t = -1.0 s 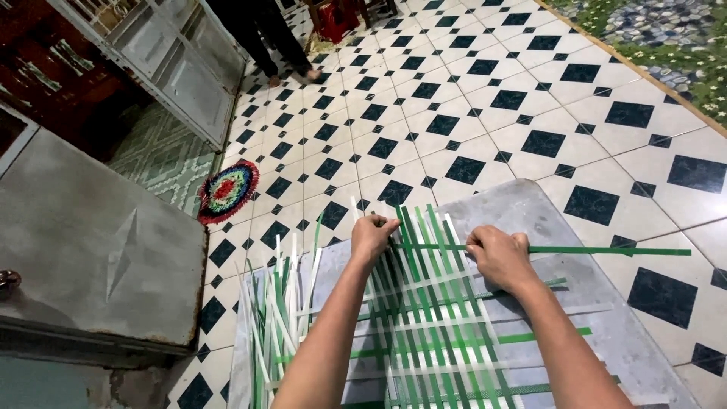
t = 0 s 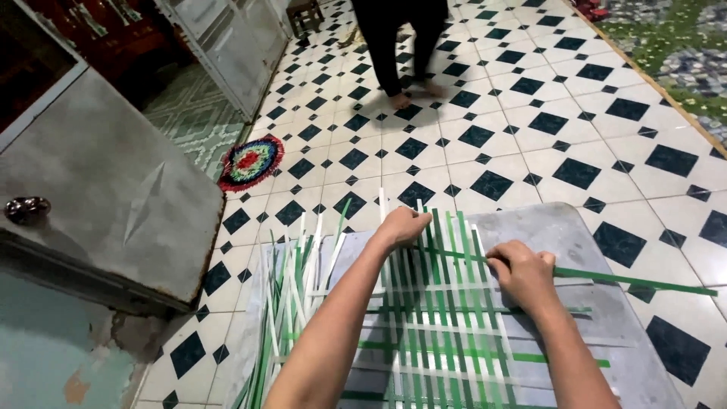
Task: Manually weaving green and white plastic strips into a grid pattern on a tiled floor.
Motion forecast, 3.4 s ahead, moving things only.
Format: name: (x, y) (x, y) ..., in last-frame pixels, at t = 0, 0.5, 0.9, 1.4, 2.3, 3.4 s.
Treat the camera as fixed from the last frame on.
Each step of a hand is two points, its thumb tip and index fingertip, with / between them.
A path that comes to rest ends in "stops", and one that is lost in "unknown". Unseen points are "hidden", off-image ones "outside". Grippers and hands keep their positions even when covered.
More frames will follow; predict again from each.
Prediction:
left hand: (434, 217)/(422, 225) (400, 220)/(410, 205) (403, 214)/(402, 209) (405, 220)/(405, 204) (394, 251)/(398, 240) (383, 230)/(388, 236)

